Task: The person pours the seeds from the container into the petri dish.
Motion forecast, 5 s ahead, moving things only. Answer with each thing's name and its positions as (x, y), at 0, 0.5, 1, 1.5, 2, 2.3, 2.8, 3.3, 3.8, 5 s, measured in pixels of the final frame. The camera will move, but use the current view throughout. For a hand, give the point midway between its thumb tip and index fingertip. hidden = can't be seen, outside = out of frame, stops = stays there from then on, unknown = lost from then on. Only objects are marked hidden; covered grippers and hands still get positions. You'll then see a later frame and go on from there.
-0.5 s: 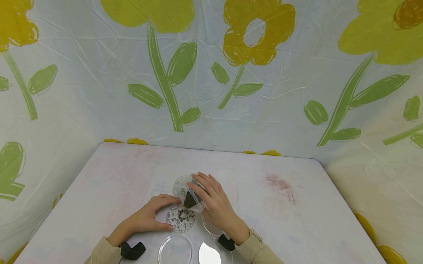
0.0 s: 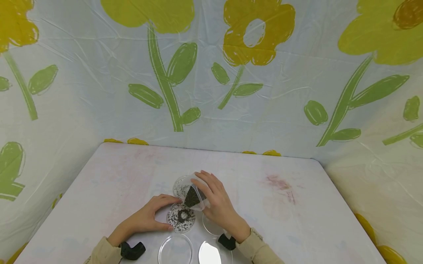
clear plastic seed container: (197, 194) (201, 188) (214, 176) (223, 175) (228, 177) stops
clear petri dish lid: (214, 222) (214, 222) (214, 222) (214, 222) (214, 222) (214, 222) (214, 222) (214, 222) (213, 219) (205, 209)
right hand: (205, 190) (209, 185) (222, 177) (232, 175) (238, 176) (248, 183) (235, 201) (227, 219) (225, 217) (213, 204)

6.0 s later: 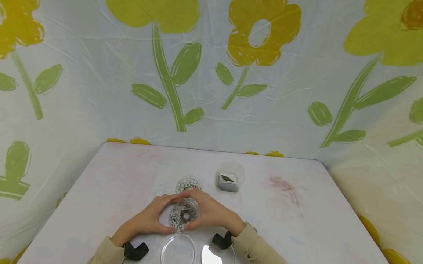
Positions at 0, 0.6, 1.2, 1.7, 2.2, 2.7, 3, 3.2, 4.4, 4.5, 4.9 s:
clear plastic seed container: (231, 177) (231, 177) (231, 177) (231, 177) (231, 177) (231, 177) (231, 177) (231, 178) (217, 192) (214, 196) (206, 212)
left hand: (186, 212) (185, 211) (185, 211) (183, 211) (174, 228) (180, 251) (181, 255) stops
right hand: (188, 212) (182, 219) (182, 222) (193, 207) (225, 174) (251, 173) (244, 177) (243, 177) (227, 192) (224, 195) (216, 208)

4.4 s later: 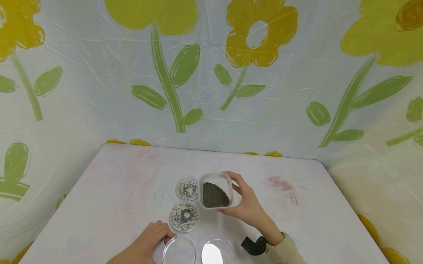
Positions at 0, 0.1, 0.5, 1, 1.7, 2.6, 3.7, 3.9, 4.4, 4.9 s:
clear plastic seed container: (216, 191) (213, 195) (205, 211) (199, 221) (193, 226) (189, 229) stops
right hand: (227, 191) (224, 195) (215, 208) (211, 212) (208, 221) (205, 223) stops

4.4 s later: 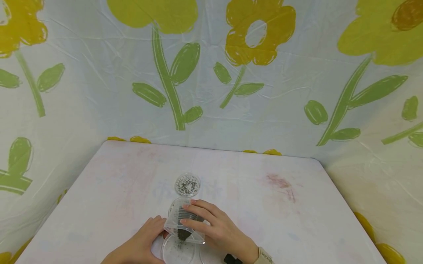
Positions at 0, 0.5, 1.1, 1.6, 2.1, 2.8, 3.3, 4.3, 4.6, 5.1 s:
clear plastic seed container: (186, 221) (187, 221) (187, 221) (187, 221) (191, 222) (205, 198) (219, 179) (226, 170) stops
right hand: (201, 220) (201, 219) (202, 219) (203, 218) (201, 215) (217, 197) (229, 180) (238, 169) (239, 169) (244, 166)

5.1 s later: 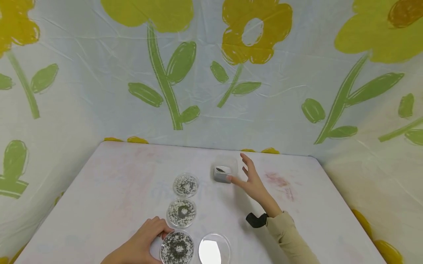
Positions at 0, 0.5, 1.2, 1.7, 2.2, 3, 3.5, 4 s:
clear petri dish lid: (214, 250) (214, 250) (215, 249) (212, 249) (211, 247) (202, 243) (187, 243) (177, 247)
right hand: (242, 166) (236, 197) (226, 250) (220, 249) (218, 248) (208, 238) (192, 241) (178, 248)

